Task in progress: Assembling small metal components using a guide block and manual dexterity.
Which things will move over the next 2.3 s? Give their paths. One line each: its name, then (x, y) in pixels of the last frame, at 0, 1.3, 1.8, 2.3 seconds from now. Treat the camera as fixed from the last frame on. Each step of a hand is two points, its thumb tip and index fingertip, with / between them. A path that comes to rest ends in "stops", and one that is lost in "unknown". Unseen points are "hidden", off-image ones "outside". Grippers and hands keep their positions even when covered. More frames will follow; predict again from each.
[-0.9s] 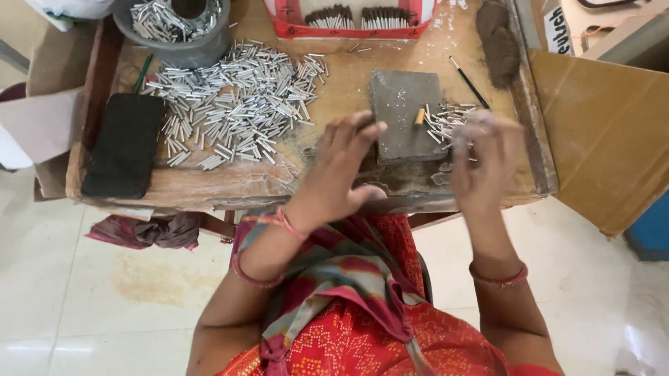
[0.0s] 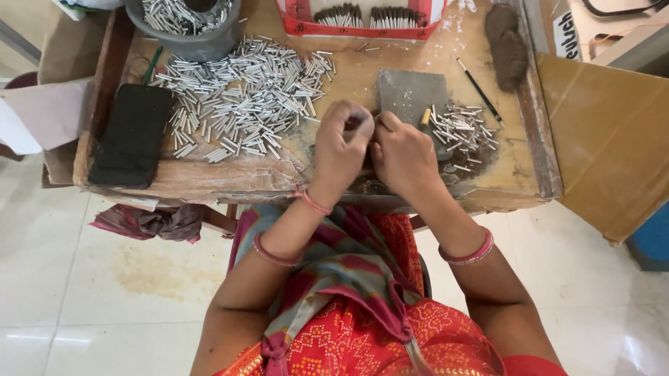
left hand: (366, 119)/(363, 116) (404, 190)/(399, 186) (333, 151)/(346, 131) (350, 151)/(352, 145)
right hand: (375, 145)/(377, 134) (409, 195)/(418, 181) (401, 192)/(402, 187) (400, 190)/(404, 184)

